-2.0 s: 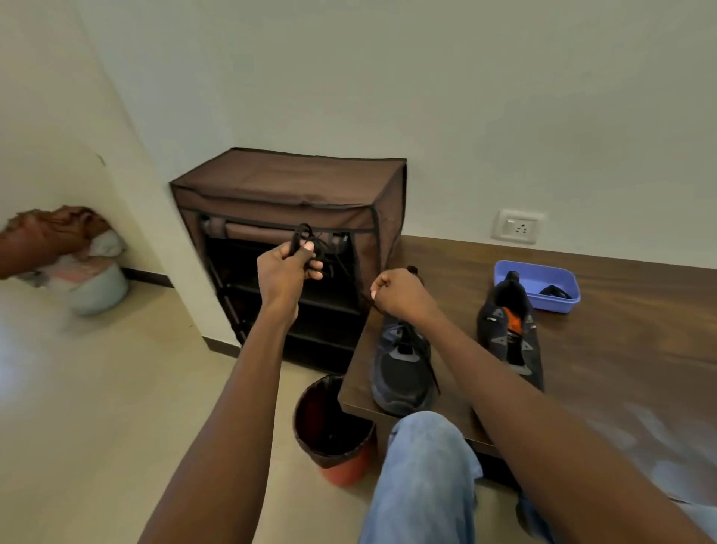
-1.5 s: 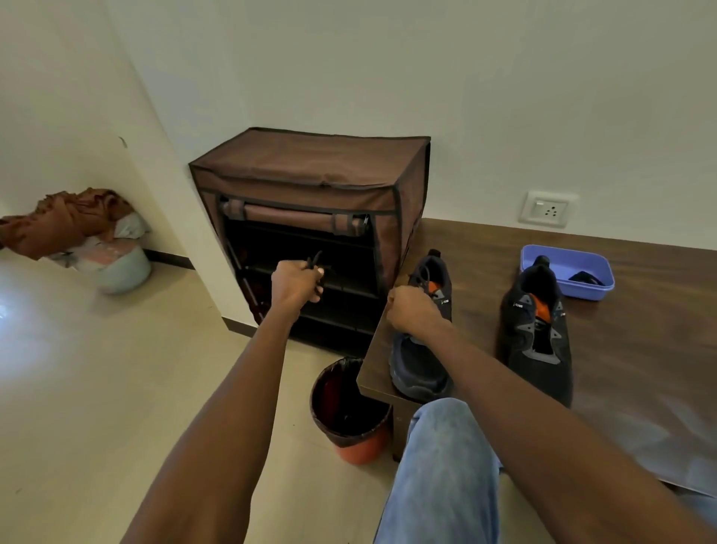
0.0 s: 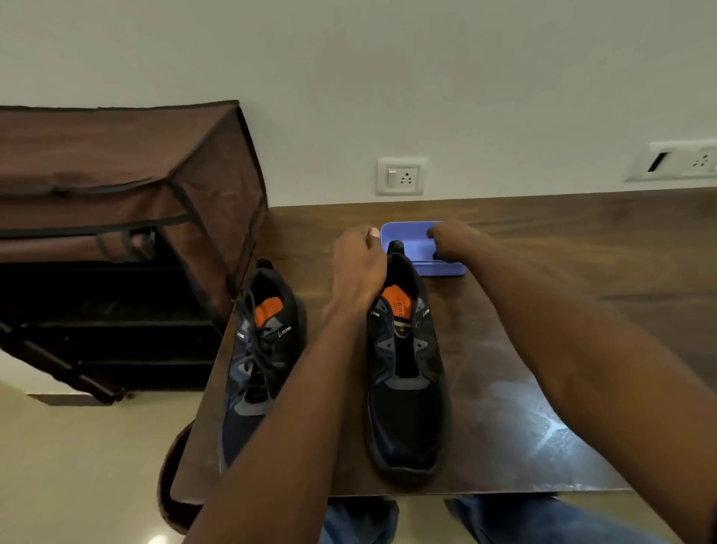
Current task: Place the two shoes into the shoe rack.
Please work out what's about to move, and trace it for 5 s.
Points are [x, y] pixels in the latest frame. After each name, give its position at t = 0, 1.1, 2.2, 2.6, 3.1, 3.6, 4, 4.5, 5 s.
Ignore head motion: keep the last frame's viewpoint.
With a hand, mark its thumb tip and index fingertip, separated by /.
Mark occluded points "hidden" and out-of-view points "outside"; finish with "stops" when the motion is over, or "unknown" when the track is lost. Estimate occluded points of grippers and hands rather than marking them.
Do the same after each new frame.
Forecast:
long black shoelace: [437, 254] [416, 435] [490, 354] [507, 367] [503, 357] [495, 408] [454, 383] [447, 385] [446, 386]
left hand: [367, 233]/[369, 256] [398, 337]/[408, 338] [340, 308]/[353, 305] [386, 352]/[394, 358] [388, 356]/[398, 353] [413, 353]/[416, 348] [397, 358]/[407, 360] [407, 372]/[417, 378] [406, 373]/[415, 371]
right hand: [439, 250]/[435, 242] [440, 400]/[438, 398] [469, 340]/[467, 338] [500, 309]/[502, 287] [522, 335]/[524, 331] [435, 359]/[426, 359] [449, 357]/[445, 370] [450, 363]/[444, 377] [450, 364]/[443, 371]

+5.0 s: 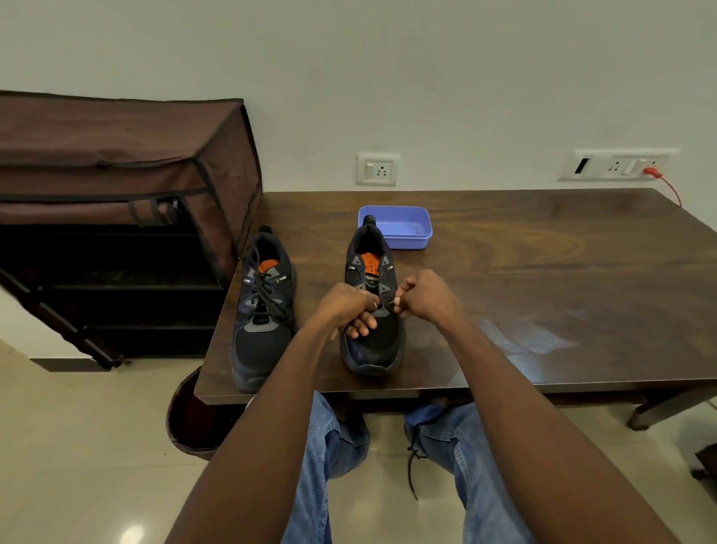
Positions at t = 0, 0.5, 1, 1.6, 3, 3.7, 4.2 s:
long black shoelace: [398, 308] [395, 310] [415, 357] [417, 346] [407, 346] [411, 349] [415, 352]
left hand: [371, 305]/[378, 305] [374, 302]/[378, 309] [371, 298]/[375, 310] [343, 439]/[324, 447] [372, 409]/[359, 418] [386, 308]/[378, 310] [384, 391]/[372, 393]
right hand: [403, 301]/[398, 304] [399, 306]/[391, 308] [375, 292]/[390, 297] [380, 286]/[395, 294] [386, 290]/[400, 288] [387, 287]/[400, 294] [387, 286]/[402, 286]

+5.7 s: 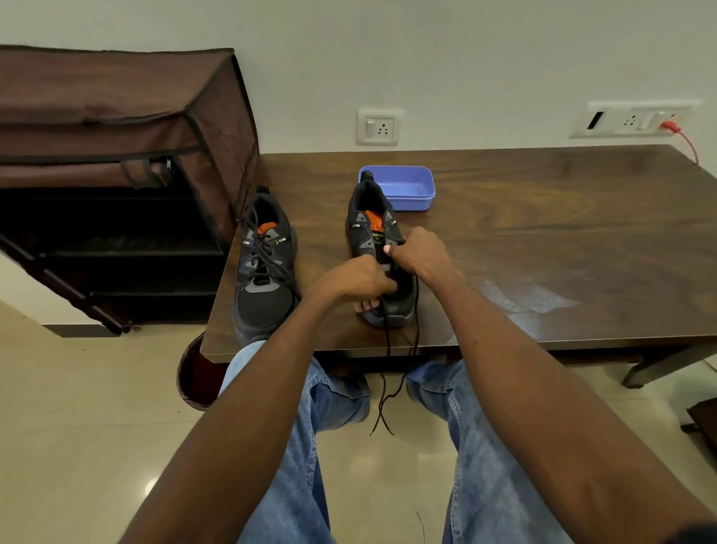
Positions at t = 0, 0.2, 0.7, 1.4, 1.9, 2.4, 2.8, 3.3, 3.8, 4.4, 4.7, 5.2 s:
long black shoelace: [414, 308] [413, 306] [386, 277] [414, 272] [415, 277] [417, 293] [424, 301] stops
left hand: [388, 289]/[382, 299] [377, 262]/[379, 267] [360, 258]/[364, 267] [352, 251]/[354, 258] [353, 251]/[355, 253] [357, 253]/[359, 252] [365, 248]/[364, 249] [362, 240]/[360, 243] [354, 263]/[359, 264] [359, 260]/[362, 261] stops
right hand: [387, 247]/[400, 253] [386, 247]/[399, 255] [371, 263]/[366, 264] [427, 233]/[426, 240] [416, 241]/[412, 248] [401, 248]/[393, 254] [378, 252]/[373, 245] [378, 242]/[368, 246] [394, 252]/[385, 262] [386, 263]/[377, 266] [389, 269]/[378, 268] [381, 260]/[379, 264]

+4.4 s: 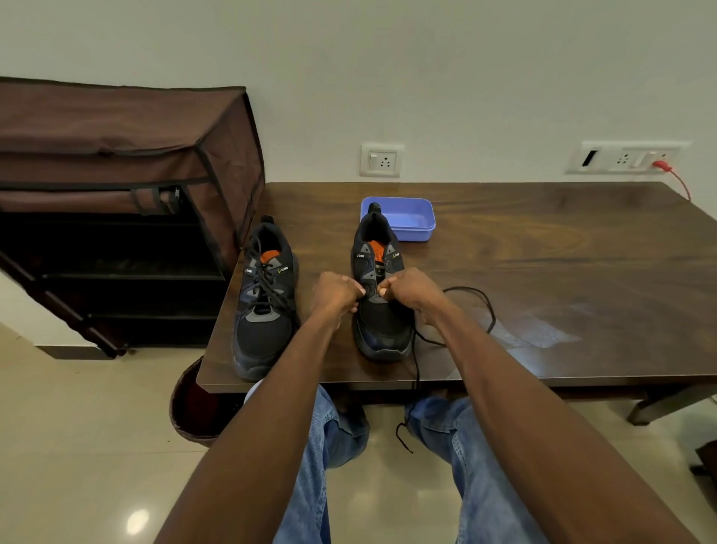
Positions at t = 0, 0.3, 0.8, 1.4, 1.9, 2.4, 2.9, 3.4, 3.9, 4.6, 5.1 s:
long black shoelace: [425, 337] [425, 336] [423, 333] [420, 332] [417, 331] [406, 328] [383, 299] [379, 299] [379, 298] [383, 297] [387, 299]
left hand: [360, 290]/[363, 291] [359, 292]/[362, 294] [362, 292]/[360, 294] [358, 291]/[360, 293] [330, 261]/[341, 270] [371, 289]/[365, 284] unknown
right hand: [387, 293]/[378, 296] [390, 299]/[379, 298] [382, 291]/[380, 294] [379, 297]/[376, 292] [387, 274]/[377, 276] [387, 272]/[377, 276] [388, 271]/[381, 266] [389, 271]/[382, 266] [388, 268]/[381, 264] [397, 302]/[410, 295] [417, 307]/[419, 310]

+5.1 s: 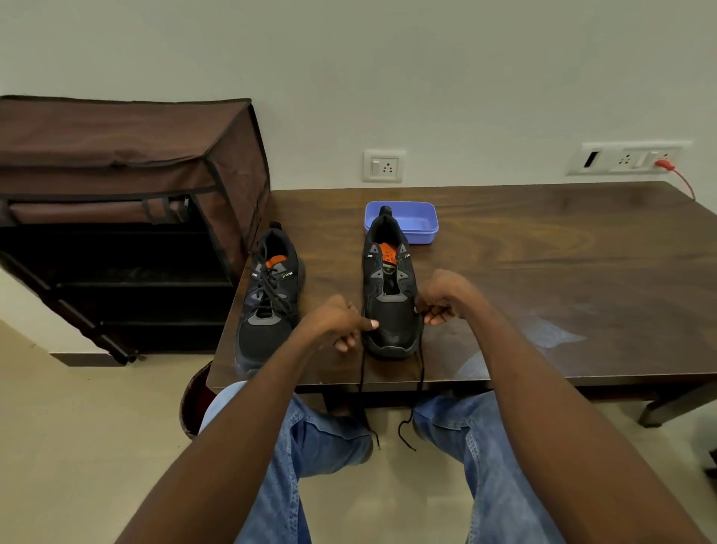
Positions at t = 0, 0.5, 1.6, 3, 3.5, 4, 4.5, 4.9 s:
long black shoelace: [391, 301] [392, 301] [397, 277] [393, 276] [387, 282] [388, 291] stops
left hand: [375, 325]/[359, 327] [391, 308]/[368, 312] [362, 276]/[368, 275] [373, 277]/[370, 280] [371, 273]/[369, 269] [366, 285]/[371, 283] [369, 288]/[372, 284] [368, 290]/[371, 285]
right hand: [421, 308]/[423, 311] [411, 302]/[418, 309] [442, 274]/[441, 276] [403, 276]/[401, 272] [385, 277]/[379, 281] [401, 284]/[393, 289] [392, 287]/[383, 290] [386, 289]/[380, 287]

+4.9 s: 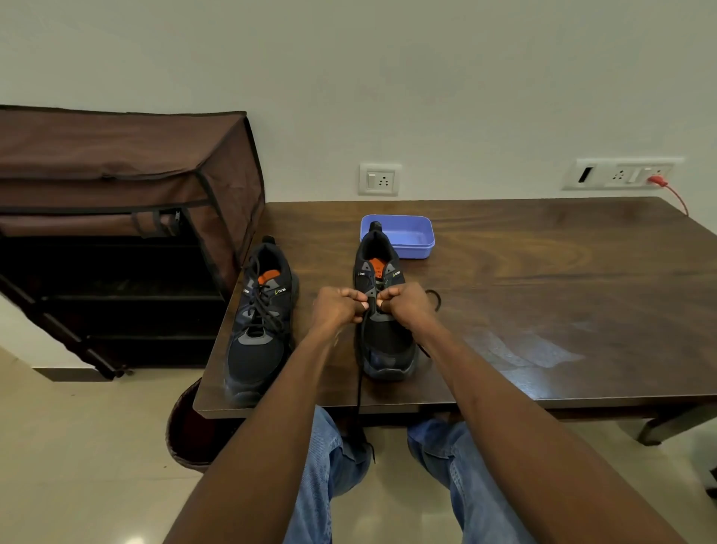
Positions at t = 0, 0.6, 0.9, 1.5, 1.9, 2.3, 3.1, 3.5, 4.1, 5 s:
long black shoelace: [378, 308] [373, 304] [350, 292] [352, 292] [359, 297] [349, 295] [353, 309] [344, 318] [351, 340] [400, 276]
left hand: [362, 308]/[366, 303] [353, 293]/[359, 297] [248, 262]/[249, 261] [253, 262]/[255, 257] [359, 293]/[365, 297] [304, 277]/[300, 266] [369, 323]/[350, 330] [335, 319]/[335, 326] [370, 353]/[369, 360] [315, 306]/[315, 313]
right hand: [381, 307]/[374, 304] [389, 289]/[378, 283] [401, 287]/[383, 291] [406, 287]/[385, 291] [397, 287]/[382, 291] [393, 285]/[382, 286] [394, 296]/[388, 272] [403, 293]/[388, 274] [384, 302]/[387, 311] [464, 265]/[461, 256]

